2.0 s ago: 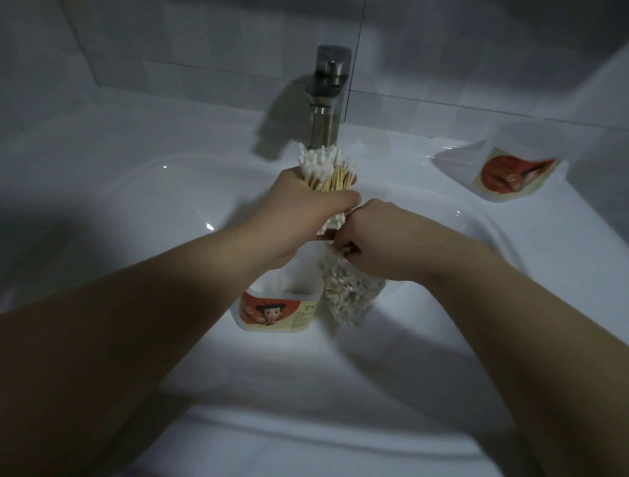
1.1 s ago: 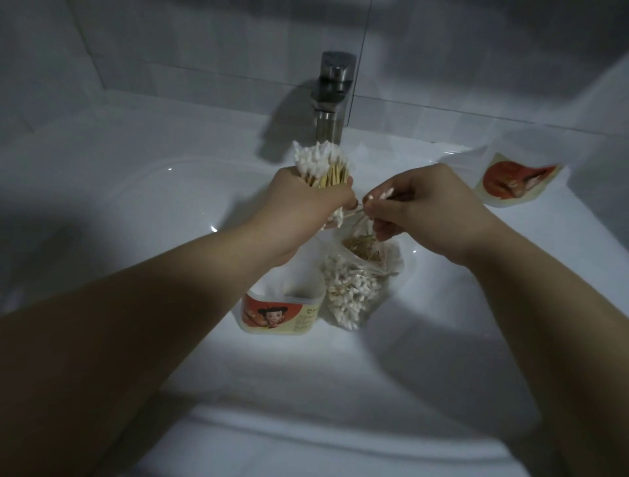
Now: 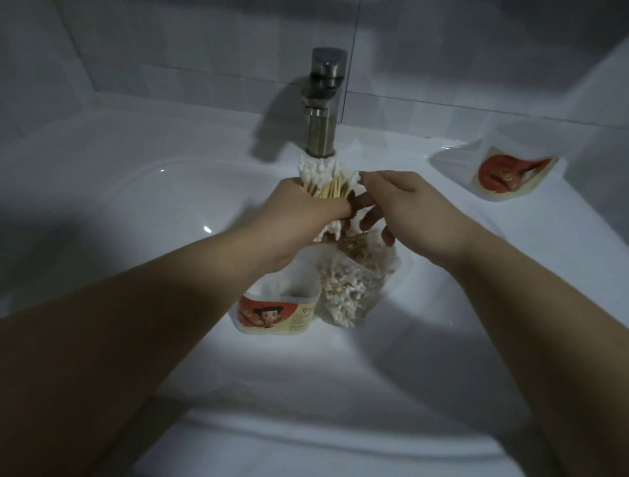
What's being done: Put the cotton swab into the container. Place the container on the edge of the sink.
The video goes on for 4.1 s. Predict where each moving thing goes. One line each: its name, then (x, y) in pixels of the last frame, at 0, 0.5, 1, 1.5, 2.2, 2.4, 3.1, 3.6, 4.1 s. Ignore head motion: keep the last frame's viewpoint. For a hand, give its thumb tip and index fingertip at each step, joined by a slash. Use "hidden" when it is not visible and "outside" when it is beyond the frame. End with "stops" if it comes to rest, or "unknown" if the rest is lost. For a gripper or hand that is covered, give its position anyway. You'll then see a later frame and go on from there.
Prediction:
large bunch of cotton swabs: (327, 190) (318, 181) (325, 185) (351, 183) (339, 203) (336, 209) (309, 209) (298, 250) (284, 265)
left hand: (349, 214)/(355, 199) (349, 200)/(348, 191) (356, 202)/(360, 193) (367, 223)/(373, 212) (346, 255)/(343, 166) (355, 252)/(371, 208) (286, 139)/(339, 167) (265, 233)/(268, 195) (254, 279)/(263, 234)
right hand: (368, 173)/(350, 196) (355, 242)/(349, 258) (364, 170)/(349, 184) (322, 170)/(332, 178) (328, 176)/(340, 211) (331, 175)/(330, 205) (331, 164)/(323, 198) (299, 204)/(316, 223) (287, 237)/(309, 246)

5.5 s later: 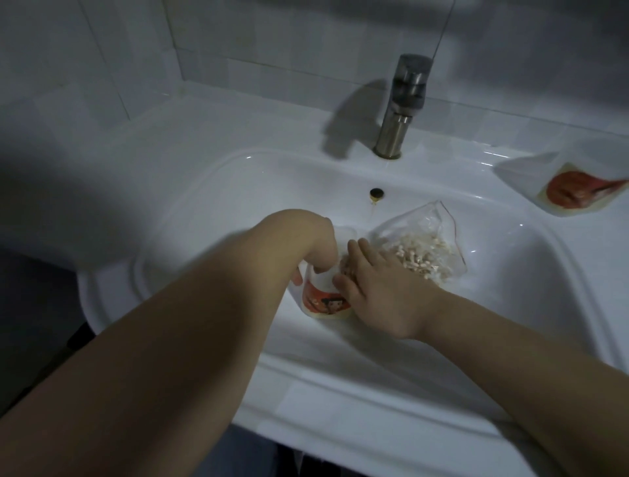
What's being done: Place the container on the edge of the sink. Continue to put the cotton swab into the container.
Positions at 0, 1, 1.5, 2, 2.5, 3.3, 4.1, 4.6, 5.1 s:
large bunch of cotton swabs: (345, 268) (372, 279) (384, 279) (373, 277) stops
clear plastic bag of cotton swabs: (421, 252) (417, 273) (410, 269) (411, 270) (420, 271) (411, 287) (417, 284) (418, 283) (416, 288)
translucent container with red and yellow cartoon label: (327, 293) (347, 293) (345, 297) stops
small bunch of cotton swabs: hidden hidden hidden hidden hidden hidden (432, 244) (432, 230) (422, 224)
left hand: (317, 260)/(322, 229) (387, 275)/(395, 272) (367, 301)/(384, 275) (399, 205)/(400, 210) (401, 213)/(422, 203) (412, 236)/(423, 218) (409, 225)/(424, 210) (434, 248)/(423, 227) (429, 235)/(422, 246)
right hand: (338, 273)/(350, 253) (427, 239)/(415, 243) (417, 220)/(425, 218) (427, 240)/(416, 244) (418, 228)/(412, 219) (426, 255)/(427, 263) (433, 222)/(424, 240) (448, 206)/(431, 212) (443, 205)/(427, 215)

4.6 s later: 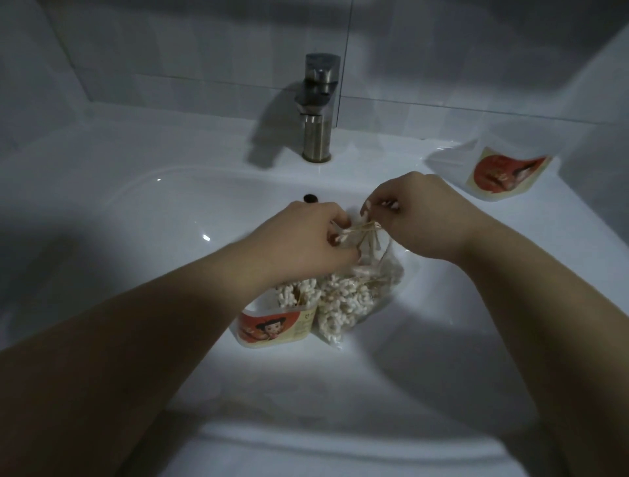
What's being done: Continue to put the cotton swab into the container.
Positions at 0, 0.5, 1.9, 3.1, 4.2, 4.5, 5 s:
small bunch of cotton swabs: (364, 231) (351, 227) (347, 227) (356, 231) (343, 219) (344, 219) (315, 206)
left hand: (364, 251)/(355, 229) (360, 237)/(354, 250) (362, 234)/(360, 249) (360, 240)/(360, 241) (344, 203)/(353, 210) (343, 204)/(349, 221) (317, 193)/(336, 178)
right hand: (376, 204)/(361, 213) (370, 204)/(355, 216) (353, 219)/(357, 225) (364, 224)/(362, 224) (379, 228)/(382, 229) (379, 231)/(383, 233) (376, 236)/(381, 238)

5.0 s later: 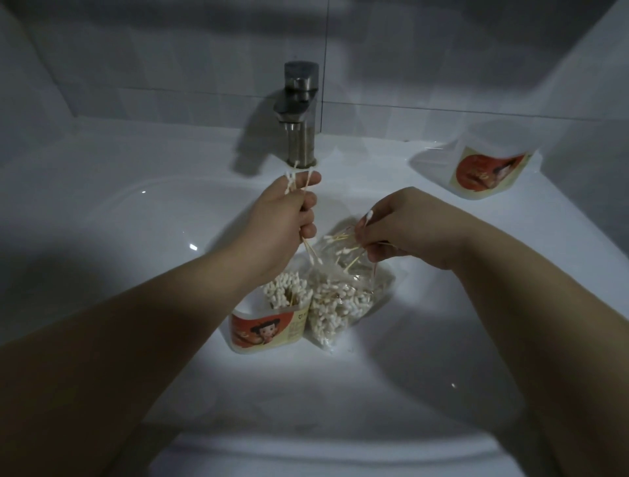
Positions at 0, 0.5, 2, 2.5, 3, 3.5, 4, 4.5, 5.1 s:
small bunch of cotton swabs: (300, 211) (300, 203) (301, 203) (302, 202) (270, 213) (294, 198) (287, 198) (265, 190) (253, 183)
left hand: (301, 199)/(319, 183) (304, 194)/(319, 183) (326, 178)/(333, 197) (325, 171)/(342, 190) (256, 158)/(272, 181) (323, 175)/(322, 205) (321, 170)/(332, 198) (282, 160)/(286, 189) (278, 158)/(286, 179)
right hand: (361, 239)/(366, 241) (364, 239)/(368, 243) (336, 186)/(337, 185) (318, 209)/(314, 218) (322, 222)/(322, 217) (327, 197)/(326, 198) (351, 208)/(360, 188) (287, 254)/(312, 252) (311, 228)/(324, 253)

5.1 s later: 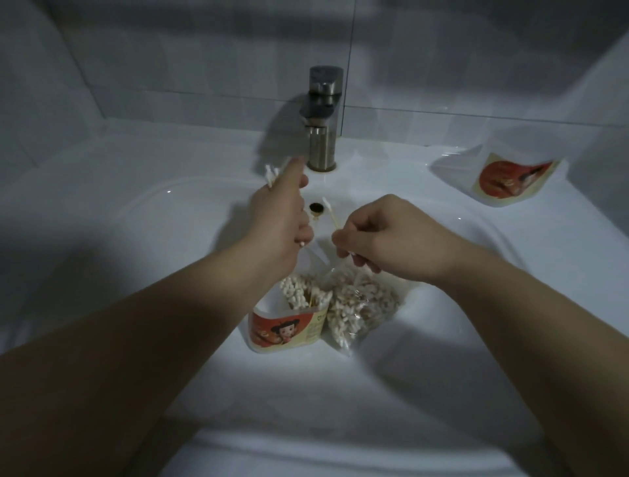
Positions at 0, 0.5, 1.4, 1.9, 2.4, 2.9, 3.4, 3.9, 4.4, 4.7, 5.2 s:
clear plastic bag of cotton swabs: (361, 306) (361, 306) (361, 306) (361, 306) (363, 293) (359, 303) (355, 313) (358, 314) (358, 314) (361, 310) (363, 303)
small bunch of cotton swabs: (276, 186) (320, 213) (326, 246) (323, 231) (314, 202) (330, 228) (326, 222) (333, 224) (334, 224) (335, 225) (339, 217)
left hand: (301, 161)/(309, 182) (338, 193)/(349, 213) (340, 220)/(354, 222) (336, 229)/(355, 229) (334, 196)/(329, 218) (362, 251)/(337, 248) (337, 252)/(331, 247) (337, 245)/(330, 243) (337, 245)/(334, 245) (338, 246)/(337, 246) (348, 224)/(332, 235)
right hand: (334, 231)/(346, 256) (324, 259)/(333, 192) (319, 301)/(316, 183) (310, 274)/(308, 193) (380, 203)/(368, 208) (356, 254)/(375, 268) (357, 274)/(342, 278) (360, 276)/(369, 286) (364, 283)/(346, 286) (364, 280)/(352, 285) (372, 241)/(371, 240)

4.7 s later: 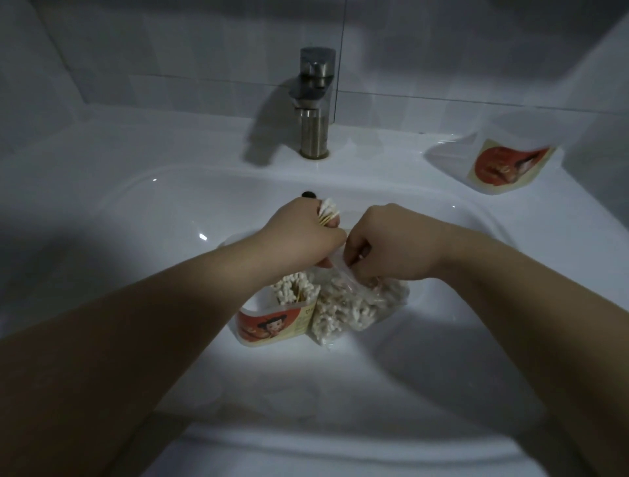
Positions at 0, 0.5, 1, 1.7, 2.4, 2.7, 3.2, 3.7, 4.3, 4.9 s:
small bunch of cotton swabs: (327, 213) (332, 205) (344, 201) (343, 199) (334, 201) (330, 203) (337, 232) (337, 222) (322, 210) (343, 210)
left hand: (330, 235)/(329, 235) (341, 212)/(324, 223) (362, 209)/(362, 213) (356, 199)/(372, 218) (338, 175)/(313, 206) (367, 192)/(325, 225) (343, 259)/(334, 262) (347, 245)/(326, 243) (334, 225)/(312, 229) (344, 227)/(338, 234)
right hand: (357, 270)/(345, 275) (365, 229)/(364, 228) (372, 200)/(364, 198) (364, 197)/(353, 172) (363, 265)/(360, 272) (369, 266)/(363, 276) (368, 270)/(361, 273) (357, 263)/(363, 270) (366, 240)/(383, 250) (366, 232)/(369, 247)

